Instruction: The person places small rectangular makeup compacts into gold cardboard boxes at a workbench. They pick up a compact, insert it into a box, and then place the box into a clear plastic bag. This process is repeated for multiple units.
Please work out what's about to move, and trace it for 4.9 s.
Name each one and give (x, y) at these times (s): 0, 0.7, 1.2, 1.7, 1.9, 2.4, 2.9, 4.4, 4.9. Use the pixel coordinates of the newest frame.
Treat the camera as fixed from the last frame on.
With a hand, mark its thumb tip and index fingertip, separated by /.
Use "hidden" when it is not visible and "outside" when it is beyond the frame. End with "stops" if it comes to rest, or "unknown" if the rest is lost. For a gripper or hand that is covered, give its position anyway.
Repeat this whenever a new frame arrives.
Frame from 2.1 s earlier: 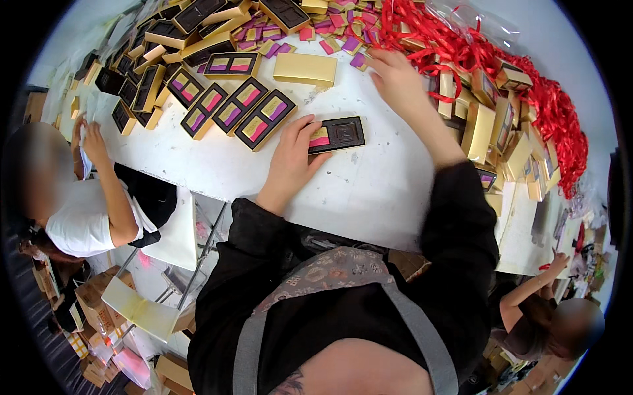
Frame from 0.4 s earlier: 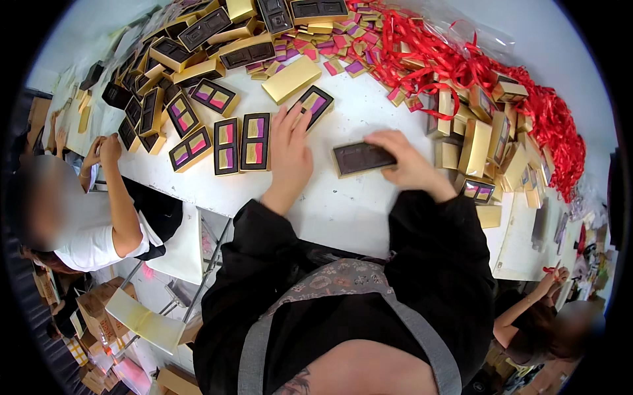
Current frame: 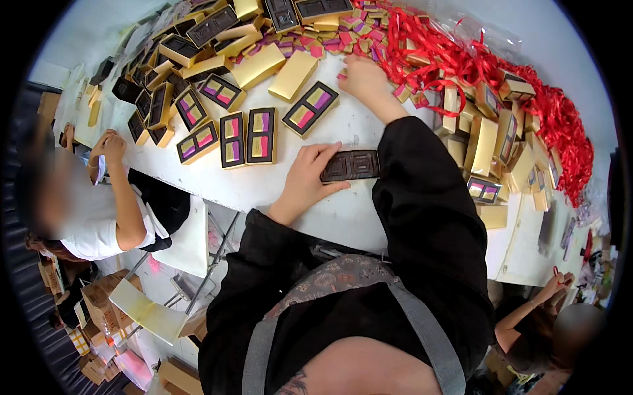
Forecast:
gold box with black tray: (350, 165) (355, 163) (353, 162) (358, 159) (267, 77) (216, 88) stops
gold box with black tray: hidden hidden hidden hidden (322, 6) (362, 158) (347, 153) (346, 159) (352, 153)
pink and gold compact: (343, 75) (343, 164) (341, 165) (343, 160) hidden hidden hidden hidden hidden
purple and gold compact: hidden (367, 72) (368, 150) (366, 159) (274, 73) hidden hidden hidden hidden
pink and gold compact: hidden hidden hidden hidden hidden hidden (371, 68) (337, 158) (338, 153)
left hand: (345, 187)/(339, 145) (348, 184)/(351, 153) (346, 183)/(349, 152) (340, 171)/(351, 140) (284, 107)/(277, 73) (346, 181)/(359, 150) (337, 174)/(329, 133) (340, 175)/(338, 136) (340, 175)/(343, 144)
right hand: (342, 74)/(346, 65) (361, 79)/(369, 76) (373, 145)/(373, 138) (369, 141)/(369, 128) (341, 23)/(342, 2) (367, 106)/(360, 94) (375, 75)/(366, 67) (353, 141)/(350, 130) (395, 75)/(389, 68)

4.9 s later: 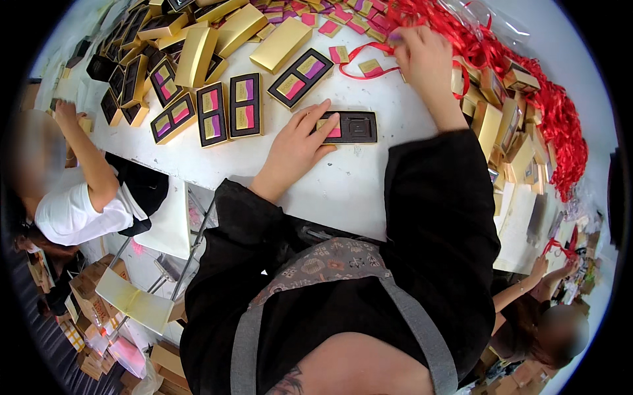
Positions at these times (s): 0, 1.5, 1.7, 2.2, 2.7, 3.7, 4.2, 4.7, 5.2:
gold box with black tray: (346, 127) (352, 131) (350, 129) (345, 129) (347, 133) (243, 40) stops
purple and gold compact: hidden hidden hidden (376, 22) (353, 134) hidden hidden hidden hidden
pink and gold compact: (370, 68) (370, 68) (370, 68) (370, 68) (370, 68) (371, 69) (363, 87) (331, 132) (330, 132)
red ribbon loop: (366, 59) (528, 39) (520, 48) hidden hidden hidden hidden hidden hidden
left hand: (331, 150)/(338, 117) (335, 148)/(339, 112) (329, 148)/(332, 112) (331, 148)/(334, 111) (332, 151)/(343, 120) (330, 154)/(341, 120) (332, 153)/(323, 101) (333, 153)/(342, 123) (332, 152)/(337, 120)
right hand: (399, 49)/(394, 40) (526, 54)/(525, 56) (449, 54)/(449, 44) (381, 29)/(377, 22) (373, 147)/(362, 141) (373, 81)/(375, 68) (370, 103)/(364, 91) (347, 24)/(361, 27) (359, 127)/(344, 102)

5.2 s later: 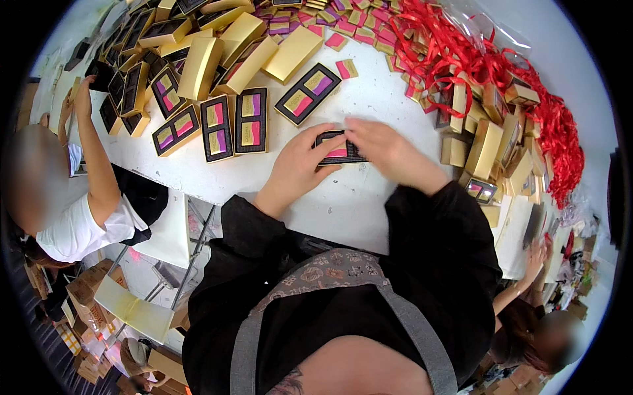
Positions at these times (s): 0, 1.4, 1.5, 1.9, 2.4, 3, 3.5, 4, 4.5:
gold box with black tray: (201, 67) (239, 79) (225, 87) stops
gold box with black tray: (343, 147) (307, 66) stops
gold box with black tray: hidden outside outside (358, 161) (357, 159) (350, 153) (357, 155) (355, 156) (351, 145)
purple and gold compact: hidden (242, 64) (229, 73) stops
pink and gold compact: (336, 149) (290, 58) stops
pink and gold compact: (346, 69) (346, 69) (346, 69) (345, 65) (335, 159) (339, 154) (340, 153) (340, 157) (338, 147)
purple and gold compact: hidden hidden hidden hidden hidden hidden (391, 78) (389, 107) (364, 145)
left hand: (337, 168)/(343, 137) (230, 67)/(202, 47) (265, 90)/(224, 49) (339, 179)/(349, 138) (340, 174)/(327, 122) (337, 175)/(334, 134) (337, 170)/(334, 134) (337, 169)/(334, 133) (299, 85)/(289, 70)
right hand: (364, 143)/(350, 119) outside (337, 6)/(329, 8) (347, 63)/(359, 62) (340, 181)/(339, 165) (346, 43)/(342, 30) (379, 80)/(400, 76) (386, 112)/(380, 96) (366, 166)/(362, 143)

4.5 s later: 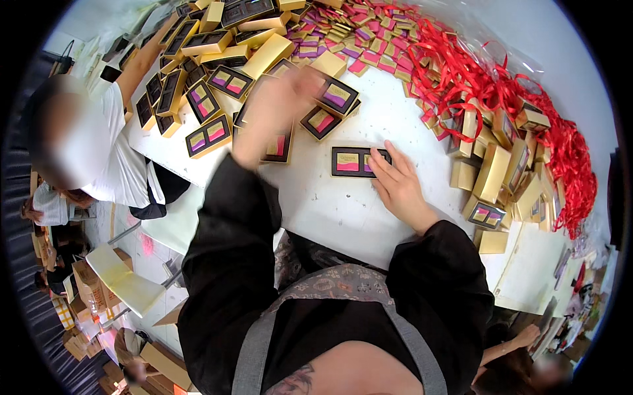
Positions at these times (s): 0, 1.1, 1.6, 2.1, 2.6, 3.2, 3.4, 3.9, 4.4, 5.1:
gold box with black tray: (360, 162) (319, 109) stops
gold box with black tray: hidden (373, 179) (360, 170) (355, 165) (355, 145) (356, 153) (355, 136) (362, 128) stops
pink and gold compact: (347, 162) (312, 115) stops
purple and gold compact: (372, 163) (337, 100) stops
pink and gold compact: hidden (381, 79) (352, 174) (349, 168) (351, 147) (353, 158) (350, 136) stops
purple and gold compact: hidden hidden hidden hidden (372, 146) (369, 156) (368, 137) (375, 125) stops
pink and gold compact: hidden hidden hidden hidden hidden hidden hidden (359, 58) (360, 173) (356, 172)
left hand: (317, 107)/(309, 93) (353, 198)/(351, 165) (355, 194)/(359, 159) (352, 188)/(356, 158) (355, 169)/(358, 140) (295, 134)/(293, 117) (176, 100)/(154, 96) (351, 202)/(364, 178) (356, 195)/(358, 159) (352, 188)/(369, 171)
right hand: (376, 184)/(373, 162) (379, 85)/(380, 76) (360, 146)/(372, 140) (358, 65)/(358, 56) (387, 148)/(383, 134) (384, 169)/(382, 151) (379, 155)/(379, 137) (365, 68)/(368, 63) (366, 178)/(365, 171) (392, 108)/(386, 94)

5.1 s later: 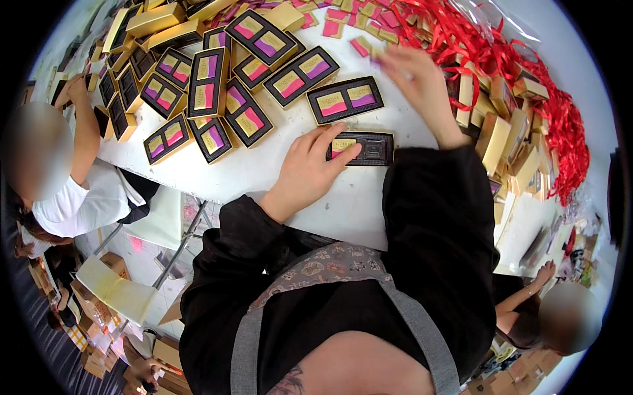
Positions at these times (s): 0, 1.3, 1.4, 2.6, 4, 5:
gold box with black tray: (360, 148) (323, 75) stops
gold box with black tray: hidden (323, 179) (327, 181) (353, 155) (350, 152) (330, 124)
pink and gold compact: (343, 149) (312, 70) (306, 65) stops
purple and gold compact: (378, 57) (340, 80) stops
pink and gold compact: hidden hidden hidden (341, 156) (335, 154) (314, 122)
purple and gold compact: hidden hidden hidden hidden (365, 155) (346, 126)
left hand: (338, 164)/(358, 146) (304, 204)/(327, 148) (312, 211)/(337, 162) (337, 178)/(356, 149) (188, 37)/(184, 14) (341, 185)/(343, 152)
right hand: (383, 73)/(376, 58) (341, 85)/(341, 59) (340, 72)/(342, 49) (327, 7)/(331, 1) (372, 172)/(367, 155) (355, 158)/(364, 158)

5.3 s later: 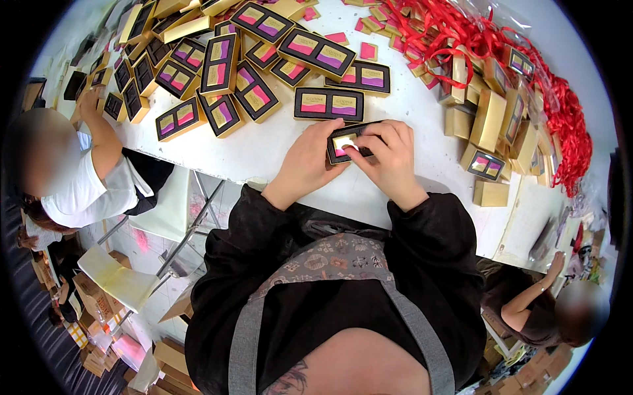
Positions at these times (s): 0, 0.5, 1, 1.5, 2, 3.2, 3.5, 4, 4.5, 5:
gold box with black tray: (356, 141) (357, 145) (355, 144) (349, 146) (356, 153) (322, 73) stops
gold box with black tray: hidden hidden hidden hidden (183, 34) (361, 154) (356, 150) (353, 137) (304, 122) (281, 96)
pink and gold compact: (344, 145) (342, 147) (340, 146) (336, 144) (343, 151) (306, 68) stops
purple and gold compact: hidden hidden hidden (361, 150) (371, 155) (339, 76) stops
pink and gold compact: hidden hidden hidden hidden hidden (343, 153) (343, 152) (337, 140) (289, 121) (269, 89)
purple and gold compact: hidden hidden hidden hidden hidden hidden hidden (387, 80) (318, 125) (291, 101)
left hand: (345, 162)/(341, 121) (334, 168)/(348, 137) (334, 167)/(347, 136) (330, 164)/(349, 140) (177, 44)/(182, 23) (350, 169)/(343, 116) (337, 170)/(351, 143) (333, 158)/(339, 133) (266, 136)/(295, 110) outside
right hand: (353, 149)/(360, 144) outside (389, 34)/(383, 26) (368, 171)/(363, 146) (370, 176)/(372, 150) (342, 177)/(345, 138) (362, 131)/(364, 106) (386, 94)/(383, 78) (376, 147)/(373, 137) (411, 86)/(409, 77)

